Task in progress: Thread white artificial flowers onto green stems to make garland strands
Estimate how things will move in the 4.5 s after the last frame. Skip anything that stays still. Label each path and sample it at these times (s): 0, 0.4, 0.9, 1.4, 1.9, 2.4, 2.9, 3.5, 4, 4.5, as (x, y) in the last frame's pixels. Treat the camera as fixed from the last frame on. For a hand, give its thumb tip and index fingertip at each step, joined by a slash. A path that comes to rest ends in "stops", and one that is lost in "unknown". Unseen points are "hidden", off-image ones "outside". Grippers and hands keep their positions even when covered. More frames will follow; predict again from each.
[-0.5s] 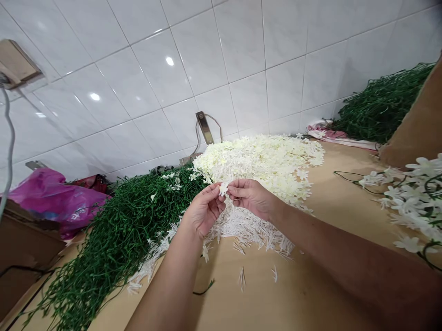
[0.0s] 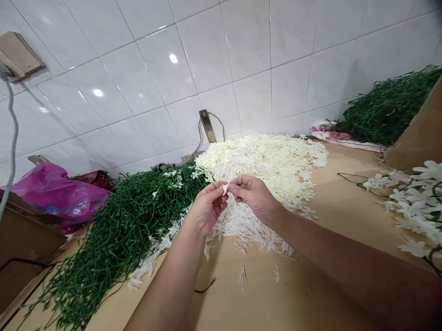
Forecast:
small white artificial flower: (225, 188) (223, 190) (225, 189) (227, 188) (226, 188) (230, 190) (203, 285) (214, 224) (207, 247) (206, 244)
green stem with one white flower: (198, 291) (198, 291) (198, 291) (198, 291) (198, 291) (198, 291) (192, 260) (180, 273) (185, 277) (185, 277)
left hand: (227, 189)/(225, 186) (228, 190)/(225, 187) (230, 191)/(227, 188) (229, 188)/(225, 185) (228, 192)/(226, 190) (216, 234)/(217, 233) (192, 262)/(196, 265) (201, 242)/(199, 248) (205, 246)/(203, 253) (206, 246)/(200, 257)
right hand: (226, 187)/(231, 188) (229, 189)/(230, 190) (232, 189)/(231, 191) (227, 186)/(231, 187) (226, 191)/(229, 185) (226, 190)/(232, 193) (200, 284)/(208, 276) (213, 226)/(217, 224) (205, 246)/(212, 244) (203, 249)/(213, 244)

